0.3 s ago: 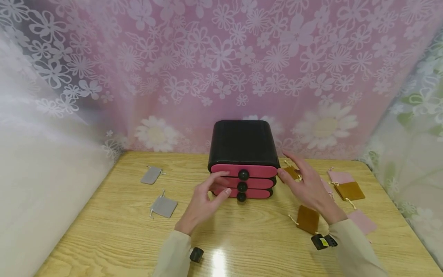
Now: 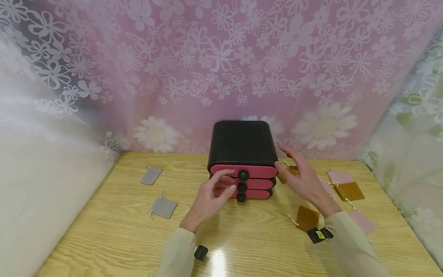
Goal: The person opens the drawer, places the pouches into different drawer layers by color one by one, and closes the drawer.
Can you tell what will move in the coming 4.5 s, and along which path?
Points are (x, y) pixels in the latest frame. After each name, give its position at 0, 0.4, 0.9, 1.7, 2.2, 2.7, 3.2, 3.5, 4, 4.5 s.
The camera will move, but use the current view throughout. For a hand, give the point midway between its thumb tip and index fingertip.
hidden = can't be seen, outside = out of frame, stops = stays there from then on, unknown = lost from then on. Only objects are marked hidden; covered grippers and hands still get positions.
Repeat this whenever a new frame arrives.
left hand: (240, 179) (245, 176) (247, 175) (249, 176) (249, 176) (250, 178) (250, 182) (250, 184) (250, 187) (249, 191)
right hand: (281, 154) (277, 147) (273, 147) stops

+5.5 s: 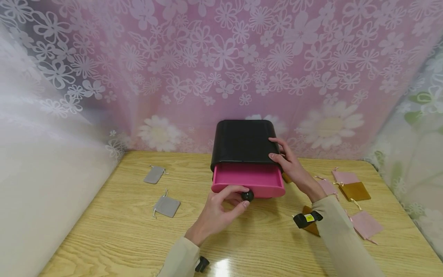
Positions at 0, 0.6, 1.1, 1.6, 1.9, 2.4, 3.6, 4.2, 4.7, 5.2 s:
left hand: (253, 198) (253, 202) (252, 204) (252, 206) (252, 207) (242, 208) (201, 198) (180, 199) (175, 204) (174, 207)

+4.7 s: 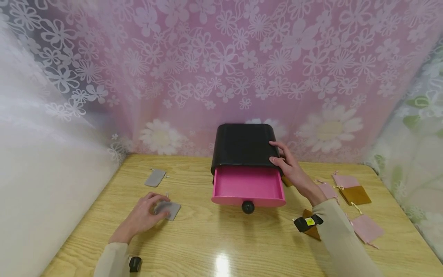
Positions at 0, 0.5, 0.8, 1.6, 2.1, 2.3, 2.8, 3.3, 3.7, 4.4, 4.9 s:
gray drawstring pouch: (168, 209) (168, 209) (169, 210) (168, 210) (169, 202) (169, 199) (173, 190) (176, 186) (181, 183) (192, 180) (206, 179)
left hand: (175, 206) (174, 209) (175, 210) (174, 211) (174, 202) (174, 198) (178, 190) (181, 187) (186, 184) (195, 180) (210, 180)

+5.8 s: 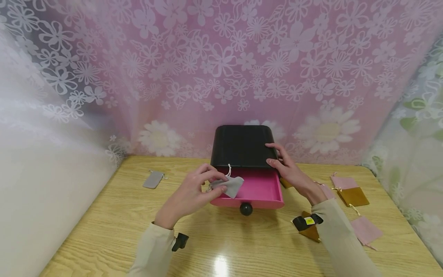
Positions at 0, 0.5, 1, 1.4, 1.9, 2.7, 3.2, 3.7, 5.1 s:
gray drawstring pouch: (229, 185) (234, 186) (236, 185) (238, 187) stops
left hand: (231, 187) (237, 186) (239, 185) (241, 187) (240, 187) (229, 178) (220, 176) (211, 175) (189, 174)

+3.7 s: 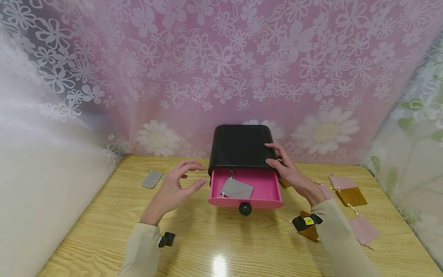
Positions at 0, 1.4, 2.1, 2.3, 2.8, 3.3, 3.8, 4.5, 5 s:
left hand: (210, 175) (188, 174) (175, 174) (172, 174) (167, 175) (160, 176) (160, 178) (160, 183) (161, 185)

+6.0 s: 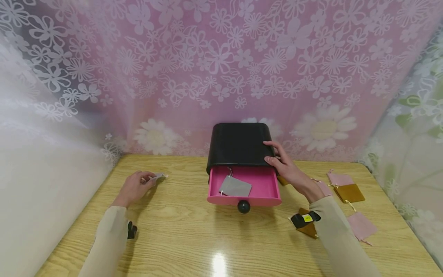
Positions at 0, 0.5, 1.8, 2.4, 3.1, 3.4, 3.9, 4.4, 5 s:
gray drawstring pouch: (154, 178) (156, 175) (166, 161) (173, 160) (185, 161) (191, 165) (204, 170) (214, 174) (223, 176)
left hand: (161, 179) (163, 175) (172, 162) (180, 162) (191, 167) (197, 171) (209, 176) (218, 180) (228, 182)

